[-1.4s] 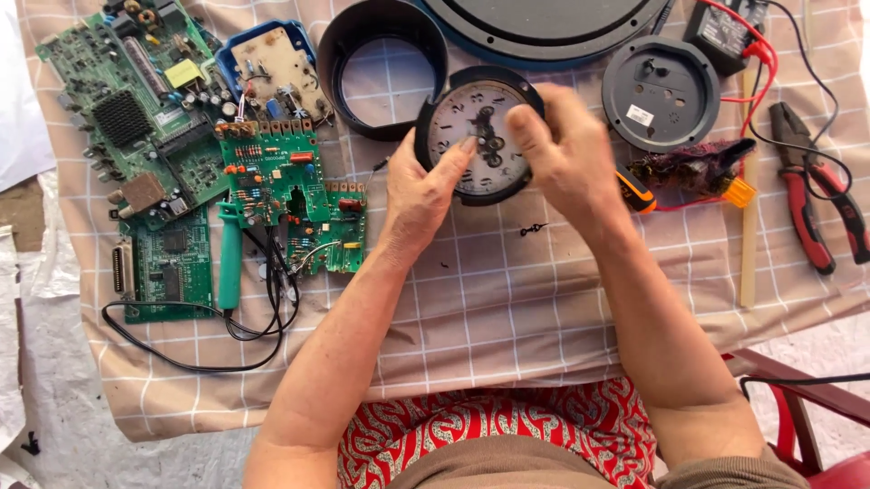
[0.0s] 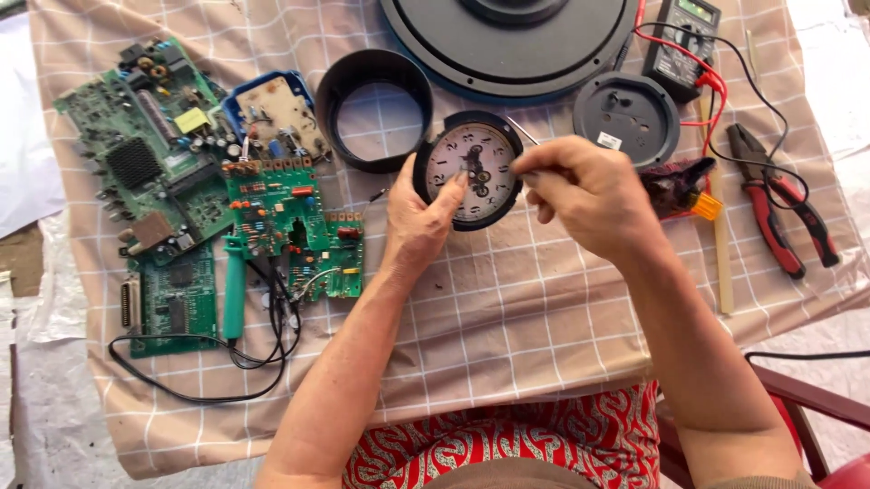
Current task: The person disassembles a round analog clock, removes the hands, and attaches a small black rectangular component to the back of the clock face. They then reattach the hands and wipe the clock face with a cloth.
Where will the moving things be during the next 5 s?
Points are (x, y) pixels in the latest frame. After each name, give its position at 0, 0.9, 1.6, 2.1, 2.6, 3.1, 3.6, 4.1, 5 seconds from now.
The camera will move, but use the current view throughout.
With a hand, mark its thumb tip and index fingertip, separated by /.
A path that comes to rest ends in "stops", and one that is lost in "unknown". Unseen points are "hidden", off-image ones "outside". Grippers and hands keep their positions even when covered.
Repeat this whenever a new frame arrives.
small round clock with white dial and black rim: (470, 171) (481, 178) (477, 176) (482, 180) (483, 183) (477, 183) (499, 188) (500, 189) (494, 206)
ornate black clock hand: (518, 174) (488, 180) (482, 184) (485, 190) (486, 195) (485, 194) (508, 194) (509, 193) (507, 211)
left hand: (475, 169)/(458, 154) (479, 188)/(459, 158) (477, 190)/(461, 162) (477, 195)/(466, 167) (476, 194)/(467, 169) (460, 168)/(455, 152) (427, 164)/(436, 148) (408, 166)/(427, 145) (428, 165)/(445, 148)
right hand: (531, 179)/(517, 169) (495, 179)/(495, 169) (498, 180)/(503, 157) (499, 189)/(518, 123) (497, 187)/(515, 128) (512, 164)/(515, 130) (525, 155)/(522, 133) (523, 154)/(515, 134) (506, 165)/(502, 146)

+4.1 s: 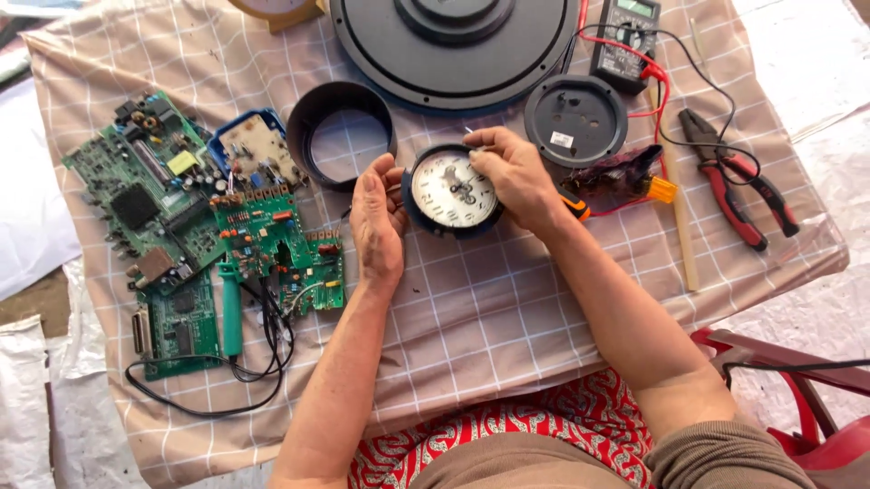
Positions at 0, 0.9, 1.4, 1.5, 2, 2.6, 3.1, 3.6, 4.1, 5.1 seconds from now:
round dark gray clock back cover: (575, 121) (575, 121) (575, 121) (575, 121) (565, 103) (630, 71) (555, 142) stops
left hand: (365, 180)/(386, 159) (382, 177)/(399, 161) (391, 179)/(407, 168) (394, 180)/(409, 167) (400, 176)/(414, 166) (400, 179)/(408, 169) (391, 241)/(390, 227) (397, 258)/(395, 245) (402, 257)/(398, 244) (404, 258)/(401, 246)
right hand: (474, 157)/(466, 140) (459, 169)/(454, 153) (541, 137)/(558, 109) (550, 132)/(604, 75) (525, 139)/(584, 67) (655, 112)/(637, 54) (528, 181)/(554, 140) (547, 24)/(565, 40) (519, 34)/(539, 42) unknown

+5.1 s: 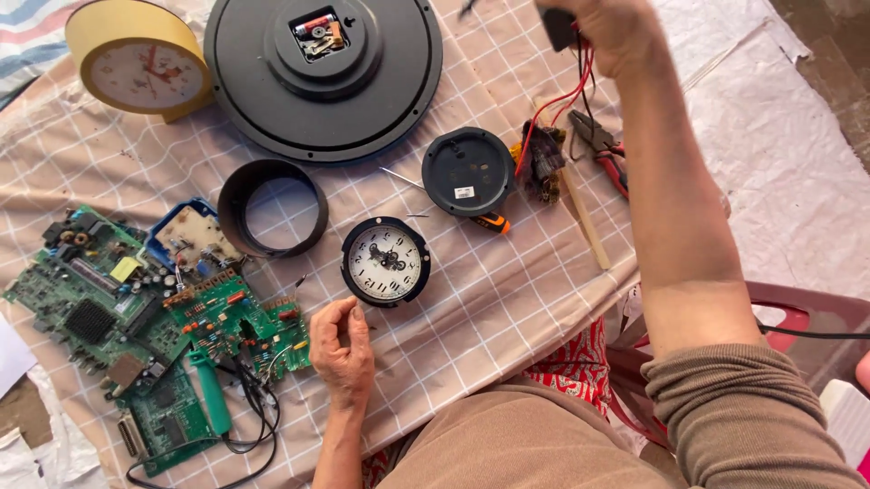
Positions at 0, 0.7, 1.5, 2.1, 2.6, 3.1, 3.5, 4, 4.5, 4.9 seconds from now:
dark purple patterned cloth: (542, 160) (542, 160) (647, 132) (440, 383) (430, 388) (431, 378) (434, 371) (441, 368) (447, 364) (450, 362)
orange lighter: (517, 152) (517, 152) (517, 152) (517, 152) (532, 147) (584, 119) (585, 168) (543, 219) stops
red and black pliers: (604, 149) (604, 149) (604, 149) (604, 149) (604, 149) (604, 149) (604, 149) (604, 149) (604, 149) (620, 158)
left hand: (356, 311)/(350, 300) (356, 310)/(351, 301) (355, 312)/(350, 302) (425, 357)/(419, 329) (410, 367)/(407, 344) (413, 359)/(409, 337) (416, 351)/(412, 330) (424, 347)/(421, 326) (433, 342)/(430, 321) (435, 340)/(433, 319)

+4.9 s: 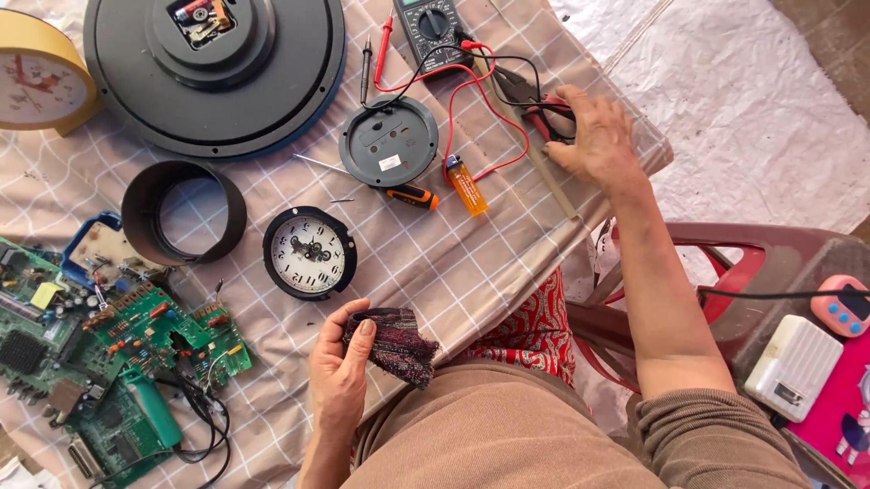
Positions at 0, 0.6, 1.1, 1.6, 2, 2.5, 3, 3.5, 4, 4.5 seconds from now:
dark purple patterned cloth: (396, 345) (382, 353) (389, 348) (384, 353) (393, 349) (390, 347) (361, 350) (344, 337) (357, 370) (351, 378)
red and black pliers: (546, 111) (557, 65) (533, 75) (551, 91) stops
left hand: (368, 326)/(367, 304) (353, 337)/(349, 315) (360, 334)/(357, 312) (355, 339)/(350, 317) (364, 335)/(360, 314) (361, 335)/(357, 314) (332, 367)/(319, 348) (362, 383)/(327, 326) (356, 365)/(341, 348) (335, 370)/(311, 363)
right hand: (552, 148)/(560, 90) (562, 75)/(563, 54) (531, 84)/(528, 52) (517, 58)/(498, 66) (517, 65)/(506, 70) (524, 139)/(506, 126) (372, 379)/(356, 330) (367, 324)/(355, 307) (350, 363)/(324, 296) (348, 341)/(352, 326)

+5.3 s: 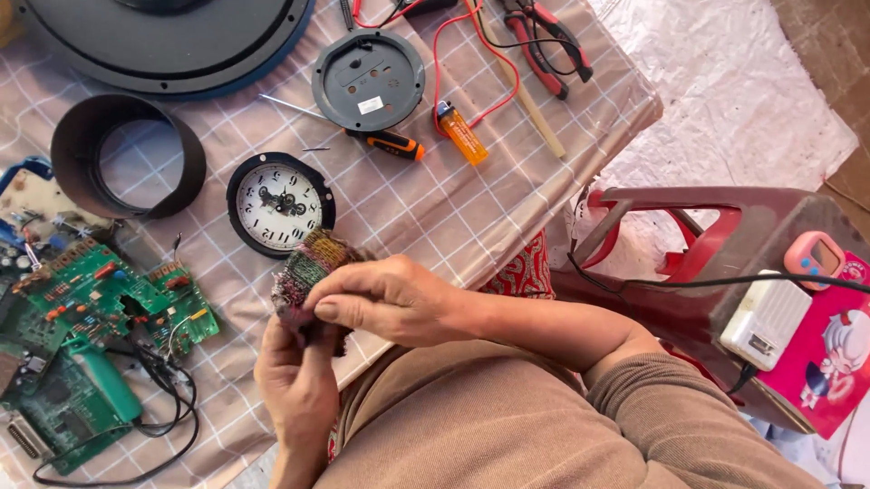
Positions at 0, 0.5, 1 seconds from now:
dark purple patterned cloth: (315, 278) (351, 318) (339, 339)
left hand: (327, 326)/(316, 313) (337, 337)/(305, 290) (328, 317)/(321, 299)
right hand: (327, 312)/(309, 304) (341, 299)/(335, 285) (354, 323)/(334, 316)

